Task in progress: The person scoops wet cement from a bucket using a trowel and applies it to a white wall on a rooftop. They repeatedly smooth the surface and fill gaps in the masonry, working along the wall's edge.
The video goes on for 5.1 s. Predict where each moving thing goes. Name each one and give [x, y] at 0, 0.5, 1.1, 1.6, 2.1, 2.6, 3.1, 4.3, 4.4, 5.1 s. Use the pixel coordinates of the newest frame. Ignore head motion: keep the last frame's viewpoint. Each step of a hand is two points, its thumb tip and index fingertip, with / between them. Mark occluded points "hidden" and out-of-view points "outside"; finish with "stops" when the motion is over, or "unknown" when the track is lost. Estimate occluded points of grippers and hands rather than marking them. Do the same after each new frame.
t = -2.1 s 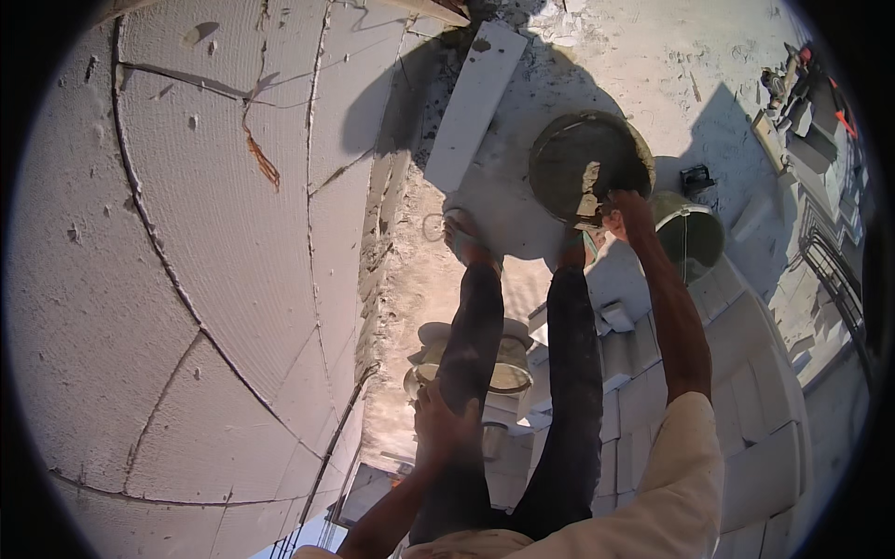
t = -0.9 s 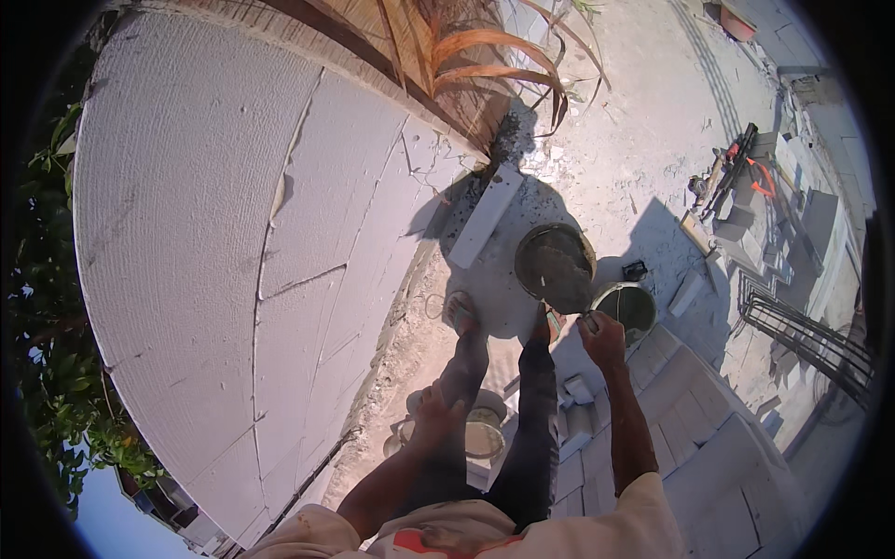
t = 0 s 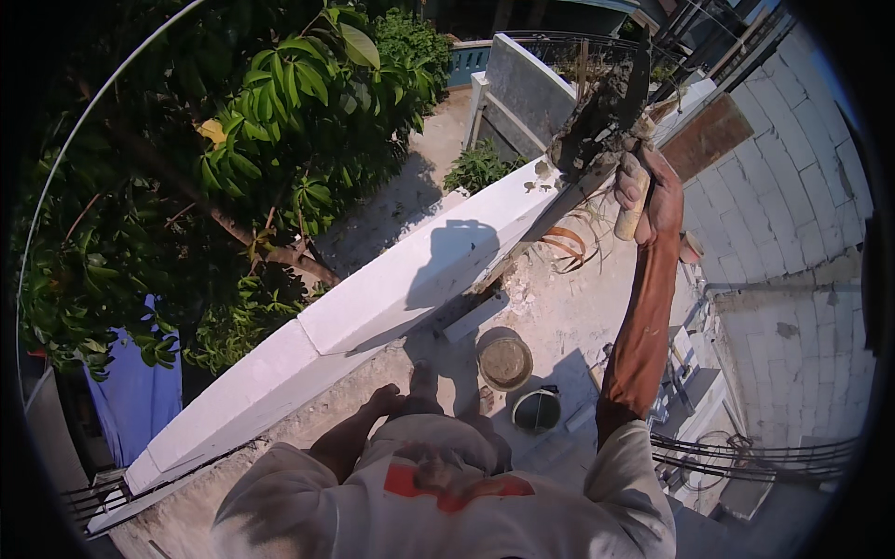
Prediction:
masonry trowel with wooden handle: [633, 119] [542, 234] [566, 173] [562, 166] [561, 160] [574, 163] [504, 292] [544, 352] [546, 355] [546, 387]
dark bucket of wet cement: [505, 361] [505, 361] [505, 361] [505, 361] [505, 361] [505, 361] [505, 361] [503, 366] [504, 368] [487, 415]
left hand: [405, 401]/[396, 396] [401, 386]/[394, 385] [390, 380]/[385, 379] [395, 377]/[388, 379] [387, 382]/[381, 384] [392, 379]/[386, 379] [412, 396]/[404, 395] [488, 370]/[481, 369] [488, 370]/[482, 368] [466, 442]/[464, 425]
right hand: [649, 155]/[626, 146] [552, 275]/[540, 271] [591, 197]/[573, 185] [577, 179]/[570, 173] [578, 162]/[573, 163] [588, 141]/[585, 143] [490, 333]/[495, 328] [532, 363]/[535, 367] [532, 366]/[534, 370] [567, 401]/[568, 394]

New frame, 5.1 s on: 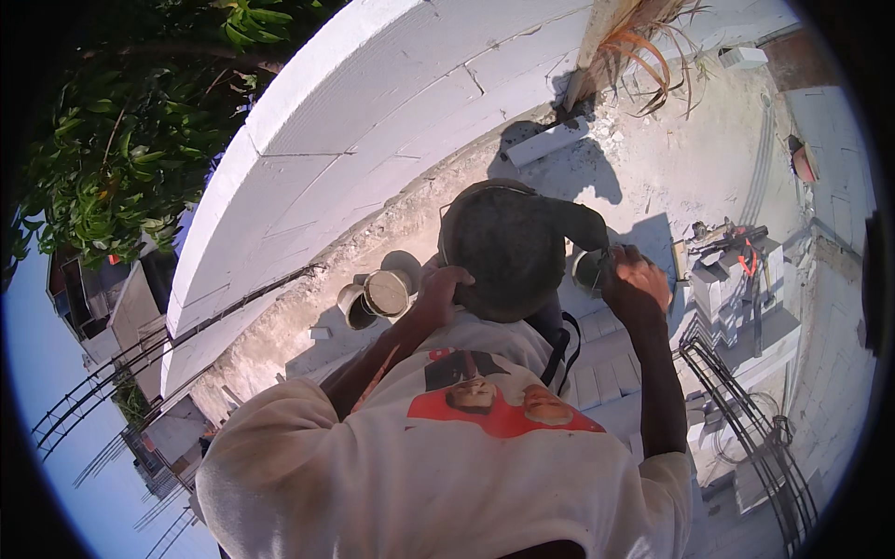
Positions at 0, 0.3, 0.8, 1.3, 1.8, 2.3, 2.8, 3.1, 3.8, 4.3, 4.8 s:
masonry trowel with wooden handle: [586, 233] [548, 240] [521, 246] [486, 242] hidden [524, 152] [534, 214] [538, 227] [492, 22] outside [562, 224]
dark bucket of wet cement: [502, 252] [492, 254] [466, 243] [455, 221] [459, 215] [460, 217] [485, 229] [494, 217] [483, 211] [482, 212] [482, 221]
left hand: [466, 281]/[472, 259] [469, 278]/[474, 261] [457, 276]/[457, 264] [446, 257]/[443, 244] [445, 253]/[445, 245] [450, 253]/[450, 240] [471, 268]/[470, 251] [476, 258]/[473, 243] [465, 249]/[464, 237] [469, 250]/[461, 242] [469, 256]/[467, 239]
right hand: [609, 263]/[614, 254] [567, 241]/[572, 232] [535, 259]/[541, 244] [521, 276]/[530, 260] outside [572, 182]/[580, 166] [541, 223]/[548, 206] [552, 246]/[560, 232] [552, 78]/[544, 91] [607, 56]/[614, 53] [581, 218]/[583, 213]

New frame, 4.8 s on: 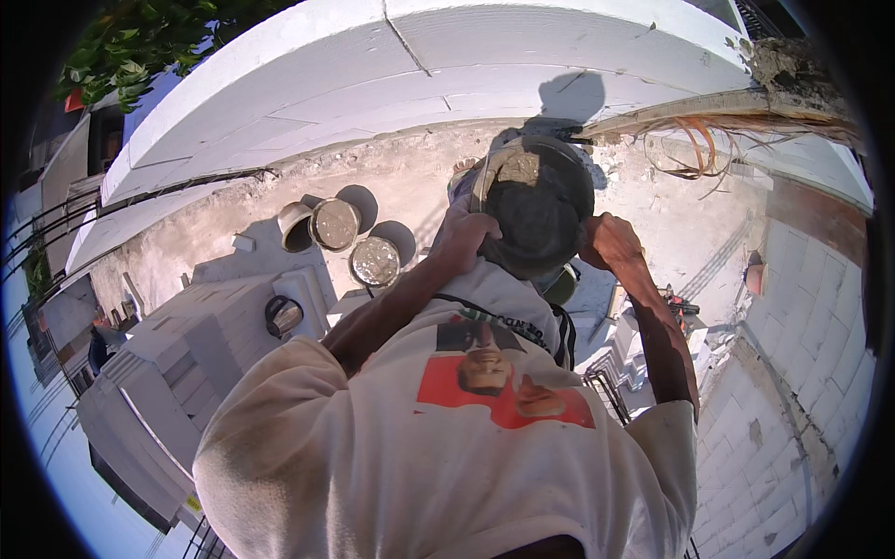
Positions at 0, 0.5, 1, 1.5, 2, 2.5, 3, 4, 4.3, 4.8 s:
masonry trowel with wooden handle: [569, 235] [535, 230] [574, 183] hidden [565, 227] [543, 241] [561, 210] [610, 213] [583, 231] [581, 233]
dark bucket of wet cement: [533, 205] [529, 196] [516, 192] [521, 191] [534, 206] [533, 209] [524, 196] [559, 199] [593, 209] [581, 198]
left hand: [495, 228]/[497, 212] [493, 227]/[495, 208] [488, 223]/[492, 206] [486, 222]/[485, 210] [497, 233]/[502, 211] [495, 236]/[499, 215] [491, 221]/[491, 208] [527, 192]/[534, 169] [555, 200]/[565, 182] [540, 184]/[545, 165]
right hand: [589, 238]/[590, 235] [547, 251]/[556, 245] [611, 234]/[606, 234] [837, 144]/[820, 121] [578, 230]/[585, 225] [546, 255]/[556, 252] [585, 251]/[585, 249] [613, 250]/[620, 246] [581, 247]/[587, 249] [570, 256]/[577, 257]

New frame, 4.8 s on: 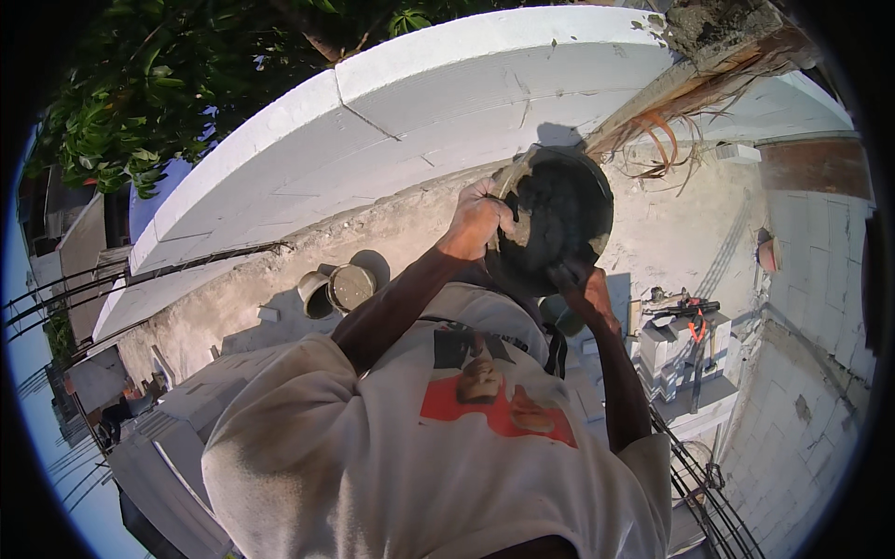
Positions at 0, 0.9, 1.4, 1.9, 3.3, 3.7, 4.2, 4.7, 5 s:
masonry trowel with wooden handle: [562, 252] [760, 17] [566, 242] [551, 250] [680, 98] [565, 236] [558, 243] [544, 198] [688, 26]
dark bucket of wet cement: [548, 218] [480, 205] [528, 201] [549, 202] [501, 183] [545, 193] [566, 196] [521, 177] [496, 182]
left hand: [508, 215]/[509, 197] [457, 201]/[461, 194] [506, 191]/[509, 179] [517, 181]/[527, 167] [475, 176]/[478, 164] [522, 183]/[534, 164] [541, 171]/[545, 157] [490, 147]/[489, 154] [473, 157]/[470, 158]
right hand: [555, 275]/[563, 276] [777, 82]/[755, 65] [569, 274]/[578, 274] [528, 259]/[537, 257] [672, 156]/[676, 149] [555, 265]/[568, 257] [534, 254]/[542, 250] [555, 247]/[562, 243] [721, 80]/[696, 72]

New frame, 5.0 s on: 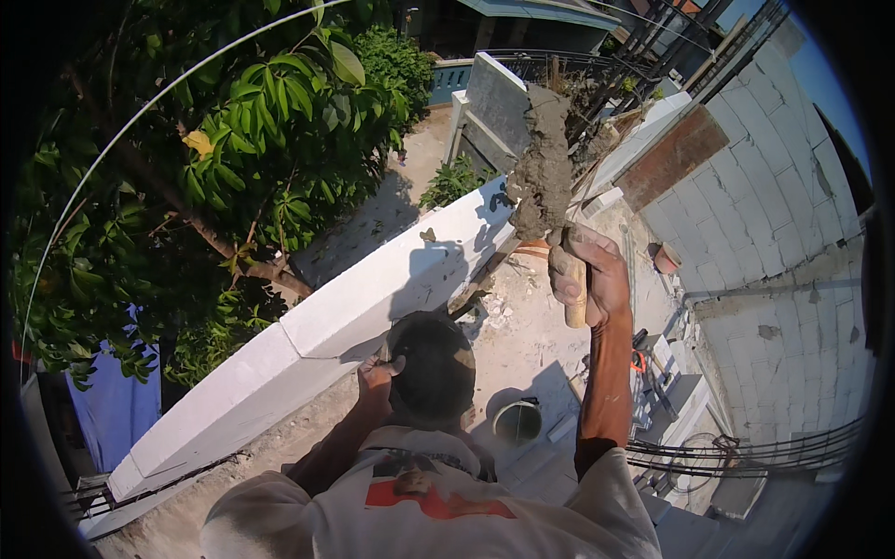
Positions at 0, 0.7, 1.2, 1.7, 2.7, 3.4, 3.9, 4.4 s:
masonry trowel with wooden handle: [545, 203] [509, 352] [516, 379] [503, 388] [521, 231] [513, 343] [521, 258] [578, 180]
dark bucket of wet cement: [429, 368] [462, 358] [495, 350] [504, 356] [432, 359] [464, 350] [457, 353] [427, 369]
left hand: [404, 355]/[401, 356] [442, 357]/[446, 330] [463, 348]/[453, 334] [467, 357]/[454, 341] [410, 356]/[400, 356] [444, 345]/[445, 325] [438, 351]/[442, 329] [403, 374]/[400, 367]
right hand: [578, 236]/[559, 241] [527, 389]/[533, 376] [526, 402]/[534, 390] [495, 402]/[496, 397] [560, 275]/[554, 279] [533, 380]/[541, 364] [543, 288]/[544, 305] [600, 207]/[586, 212]

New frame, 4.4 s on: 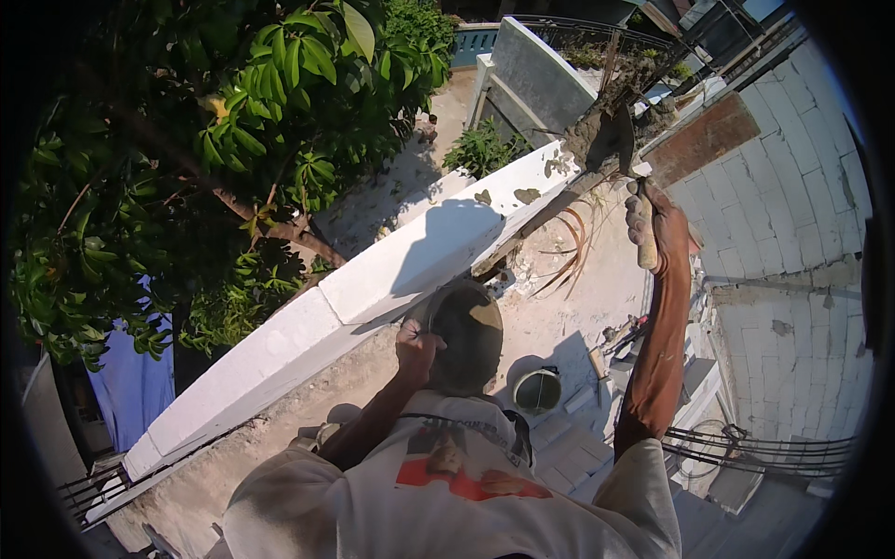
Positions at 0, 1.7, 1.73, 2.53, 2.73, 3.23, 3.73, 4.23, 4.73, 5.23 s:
masonry trowel with wooden handle: [626, 154] [543, 156] [532, 157] [529, 326] [530, 343] [553, 358] [538, 360] [516, 315] [675, 128] [543, 345]
dark bucket of wet cement: [460, 337] [447, 335] [445, 335] [473, 328] [508, 324] [557, 325] [547, 321] [485, 334] [467, 330] [525, 323]
left hand: [436, 342]/[432, 334] [430, 338]/[422, 327] [427, 339]/[419, 328] [460, 323]/[459, 308] [496, 320]/[500, 304] [526, 331]/[530, 316] [524, 298]/[524, 288] [466, 314]/[462, 304] [439, 336]/[439, 317] [507, 319]/[521, 284]
right hand: [647, 183]/[633, 187] [580, 127]/[567, 135] [576, 124]/[562, 134] [539, 362]/[545, 352] [538, 365]/[544, 354] [548, 383]/[552, 376] [524, 378]/[529, 366] [554, 358]/[551, 357] [688, 175]/[661, 163] [555, 366]/[562, 353]

